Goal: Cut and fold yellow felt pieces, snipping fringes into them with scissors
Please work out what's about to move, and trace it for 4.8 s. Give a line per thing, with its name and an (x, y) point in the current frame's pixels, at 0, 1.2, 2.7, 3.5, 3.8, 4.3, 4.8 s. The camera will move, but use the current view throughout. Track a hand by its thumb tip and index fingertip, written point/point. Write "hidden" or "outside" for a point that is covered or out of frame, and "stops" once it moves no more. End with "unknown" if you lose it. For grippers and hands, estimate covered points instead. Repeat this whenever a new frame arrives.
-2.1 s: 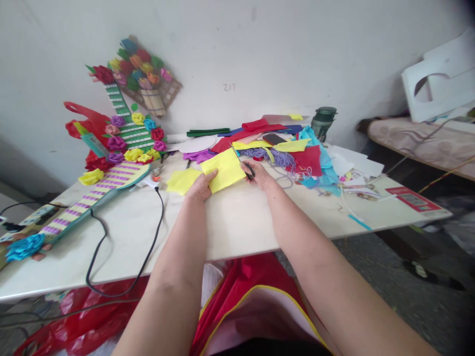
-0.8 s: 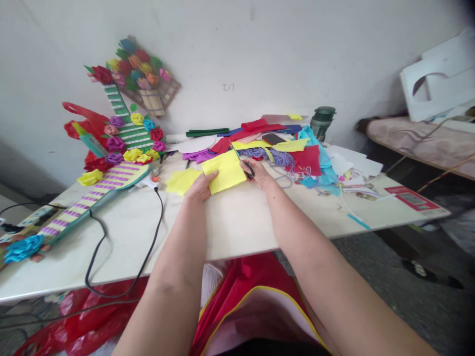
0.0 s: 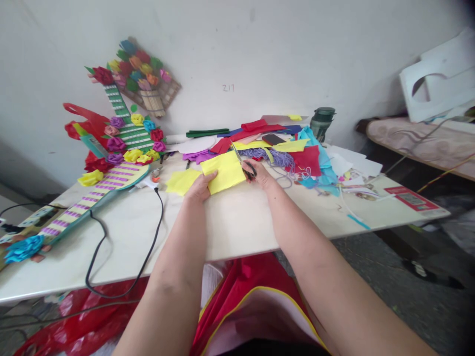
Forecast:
black-handled scissors: (246, 167) hidden (249, 179) stops
yellow felt piece: (224, 172) (223, 171) (214, 165) (224, 169) (230, 168) (234, 166) (240, 162)
yellow felt piece: hidden hidden hidden hidden hidden (222, 186) (216, 174)
left hand: (219, 173)/(219, 167) (218, 170)/(218, 166) (209, 166)/(208, 166) (218, 167)/(217, 168) (218, 167)/(212, 177) (224, 172)/(218, 176) (216, 170)/(215, 174)

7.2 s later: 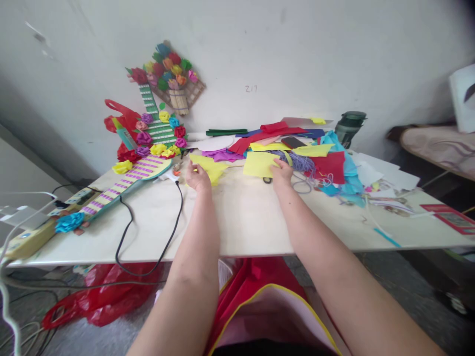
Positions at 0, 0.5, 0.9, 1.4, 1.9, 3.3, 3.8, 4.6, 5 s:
black-handled scissors: (267, 180) (267, 180) (267, 180) (267, 180) (267, 180) (267, 180) (267, 180) (275, 175) (279, 172)
yellow felt piece: (260, 164) (258, 165) (249, 168) (242, 171) (237, 168) (207, 158) (213, 159) (225, 162) (225, 162)
yellow felt piece: (208, 167) (194, 176) stops
left hand: (196, 167)/(197, 163) (196, 170)/(188, 165) (236, 161)/(234, 165) (234, 163)/(231, 168) (226, 161)/(221, 171) (189, 165)/(196, 168) (196, 163)/(204, 168) (207, 163)/(211, 173) (207, 163)/(211, 172)

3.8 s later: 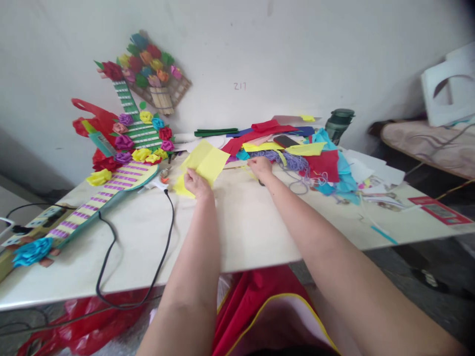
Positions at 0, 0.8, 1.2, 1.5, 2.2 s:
black-handled scissors: (261, 182) (275, 178) (281, 176) (282, 172) (273, 174)
yellow felt piece: (205, 164) (219, 167) stops
left hand: (187, 169)/(196, 174) (199, 168)/(204, 179) stops

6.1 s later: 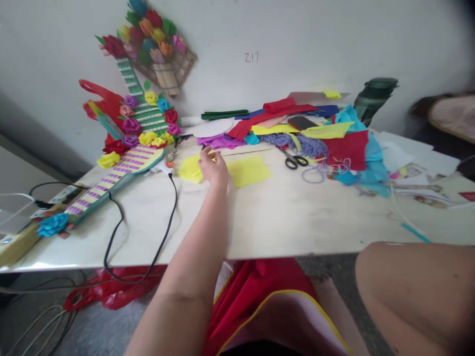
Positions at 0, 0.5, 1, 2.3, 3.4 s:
left hand: (217, 155)/(212, 148) (218, 157)/(213, 150) (228, 157)/(226, 152) (244, 170)/(245, 162) (250, 164)/(248, 157)

